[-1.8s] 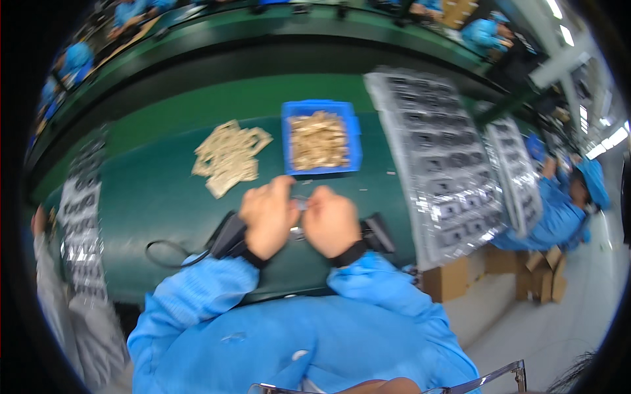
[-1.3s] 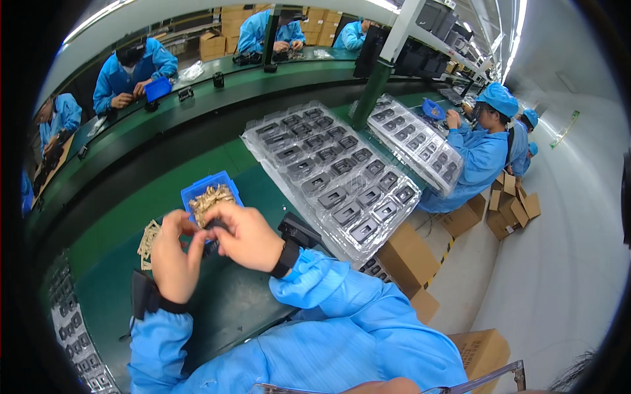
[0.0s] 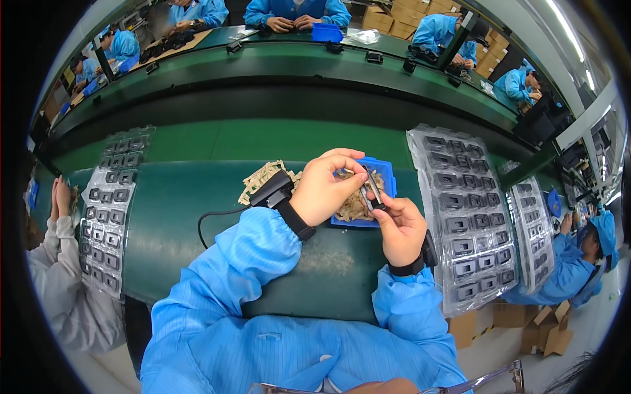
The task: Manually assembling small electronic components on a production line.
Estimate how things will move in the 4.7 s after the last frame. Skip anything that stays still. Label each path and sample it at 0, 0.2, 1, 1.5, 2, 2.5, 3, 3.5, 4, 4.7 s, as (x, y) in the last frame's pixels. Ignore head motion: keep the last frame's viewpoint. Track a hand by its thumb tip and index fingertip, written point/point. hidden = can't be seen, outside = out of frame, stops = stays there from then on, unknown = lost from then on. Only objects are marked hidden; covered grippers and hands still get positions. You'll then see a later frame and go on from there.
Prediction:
black plastic casing with window: (372, 189) (376, 192) (383, 202) (382, 204) (385, 212) (377, 194) (375, 198) (376, 191) (378, 188) (386, 197)
left hand: (362, 176)/(361, 175) (366, 181)/(363, 178) (377, 200)/(387, 189) (375, 203)/(384, 192) (375, 205)/(376, 197) (373, 188)/(360, 191) (370, 186)/(367, 176) (370, 191)/(369, 187) (371, 214)/(376, 204) (353, 181)/(356, 175)
right hand: (374, 213)/(378, 198) (377, 210)/(384, 195) (389, 205)/(390, 197) (390, 208)/(392, 200) (411, 198)/(393, 195) (374, 208)/(384, 190) (387, 203)/(388, 190) (373, 214)/(382, 188) (372, 218)/(381, 201) (399, 197)/(398, 193)

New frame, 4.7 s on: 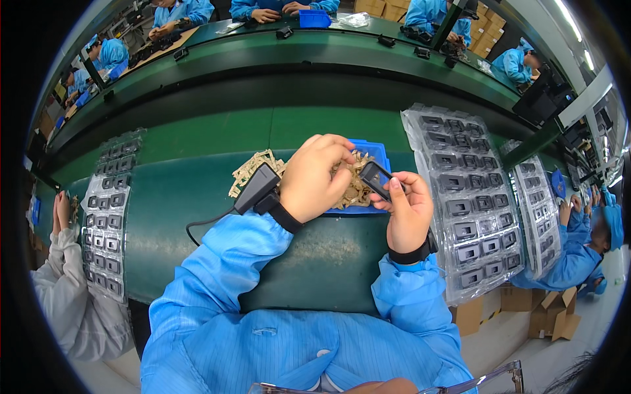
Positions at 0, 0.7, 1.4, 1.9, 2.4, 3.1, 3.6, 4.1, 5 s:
black plastic casing with window: (380, 181) (378, 196) (394, 254) (484, 220) hidden hidden hidden hidden hidden
black plastic casing with window: hidden hidden hidden hidden (503, 246) (327, 262) stops
tan-backed adhesive frame: hidden hidden hidden hidden hidden (231, 202) (265, 190) (363, 174) (379, 163)
left hand: (343, 165)/(346, 159) (364, 187)/(369, 179) (387, 245)/(375, 230) (377, 286)/(375, 275) (261, 213)/(248, 200) (226, 203)/(225, 189) (254, 188)/(253, 183) (357, 166)/(355, 160) (348, 172)/(344, 169)
right hand: (393, 181)/(392, 176) (397, 182)/(390, 182) (405, 244)/(417, 225) (488, 214)/(497, 212) (497, 256)/(500, 248) (333, 249)/(334, 239) (325, 204)/(322, 198) (379, 184)/(377, 170) (386, 176)/(387, 164)

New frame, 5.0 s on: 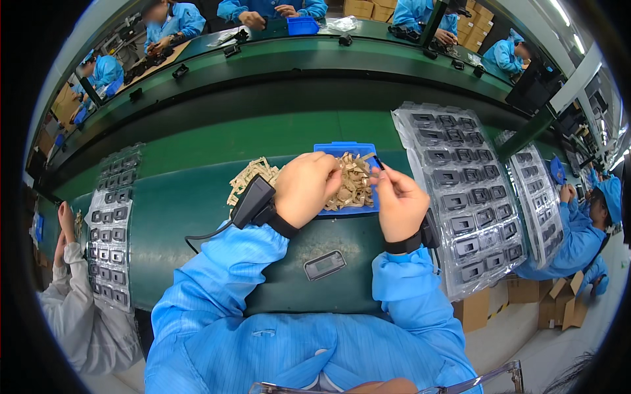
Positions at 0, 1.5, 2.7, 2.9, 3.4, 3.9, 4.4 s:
black plastic casing with window: (324, 265) (324, 265) (324, 265) (324, 265) (329, 278) (325, 265) (326, 267)
tan-backed adhesive frame: (371, 164) (358, 188) (330, 258) (326, 266) (364, 242) (335, 267) (326, 266)
left hand: (340, 174)/(336, 172) (350, 188)/(353, 179) (316, 269)/(322, 254) (314, 285)/(317, 265) (331, 313)/(332, 284) (312, 282)/(318, 249) (312, 283)/(319, 262)
right hand: (377, 176)/(379, 164) (361, 186)/(359, 186) (336, 277)/(338, 243) (338, 275)/(337, 254) (371, 258)/(379, 242) (350, 278)/(354, 263) (342, 276)/(344, 263)

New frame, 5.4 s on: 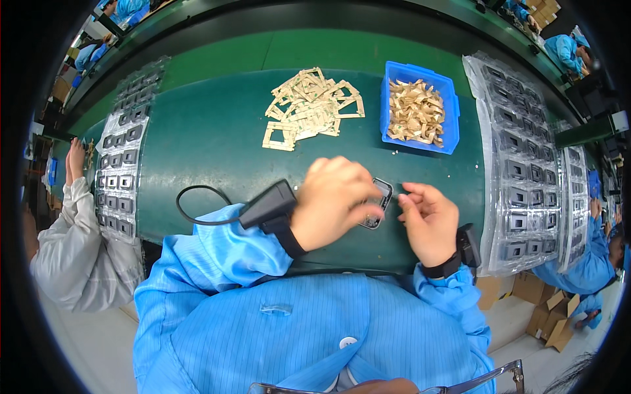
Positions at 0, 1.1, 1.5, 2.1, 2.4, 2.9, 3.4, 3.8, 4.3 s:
black plastic casing with window: (377, 203) (422, 130) (422, 115) (425, 116) (439, 114) (429, 129) (435, 141) (433, 148) (429, 132)
tan-backed adhesive frame: (377, 203) (424, 128) (428, 110) (428, 112) (441, 112) (431, 127) (437, 139) (435, 146) (429, 130)
left hand: (370, 216)/(375, 201) (417, 121)/(412, 117) (413, 97)/(408, 91) (418, 103)/(416, 99) (420, 106)/(417, 99) (440, 122)/(449, 96) (431, 130)/(439, 120) (429, 133)/(417, 128) (430, 119)/(431, 117)
right hand: (399, 199)/(404, 186) (436, 129)/(433, 116) (433, 129)/(436, 117) (423, 142)/(435, 120) (443, 131)/(454, 112) (448, 133)/(447, 123) (457, 130)/(448, 127) (443, 132)/(436, 120) (449, 128)/(444, 120)

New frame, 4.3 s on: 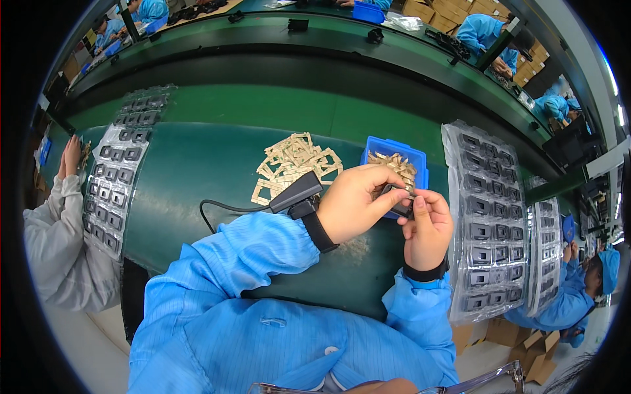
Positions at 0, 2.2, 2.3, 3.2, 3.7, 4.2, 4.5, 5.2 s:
black plastic casing with window: hidden hidden hidden hidden hidden (516, 298) (442, 295) (337, 254)
tan-backed adhesive frame: hidden hidden hidden (266, 196) (266, 196) (266, 196) (267, 194) (286, 199)
left hand: (400, 193)/(402, 190) (389, 203)/(396, 197) (389, 205)/(394, 199) (395, 291)/(385, 283) (331, 273)/(323, 266) (264, 191)/(263, 173) (260, 185)/(259, 173) (274, 193)/(276, 180)
right hand: (418, 199)/(414, 191) (422, 197)/(415, 196) (421, 197)/(413, 196) (486, 277)/(493, 274) (497, 287)/(503, 287) (504, 307)/(512, 302) (443, 293)/(448, 284) (347, 246)/(349, 247)

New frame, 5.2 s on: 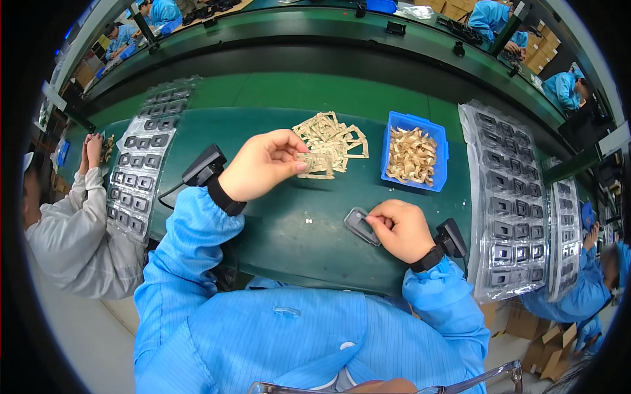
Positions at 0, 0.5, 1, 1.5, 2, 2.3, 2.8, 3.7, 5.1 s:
black plastic casing with window: (363, 227) (379, 243) (379, 238) (385, 228) stops
tan-backed adhesive frame: (315, 165) (383, 240) (379, 184) (400, 192) (431, 151) (431, 151) (432, 152) (432, 163) (435, 156)
left hand: (302, 166)/(304, 153) (372, 236)/(371, 229) (366, 180)/(372, 167) (385, 187)/(392, 174) (419, 147)/(415, 128) (424, 169)/(421, 163) (414, 168)/(416, 163) (414, 162)/(418, 155) (413, 144)/(417, 144)
right hand: (373, 219)/(375, 220) (375, 239)/(379, 213) (389, 234)/(403, 230) (395, 228)/(402, 227) (439, 162)/(445, 148) (430, 171)/(433, 162) (425, 174)/(430, 165) (433, 173)/(438, 159) (437, 172)/(441, 167)

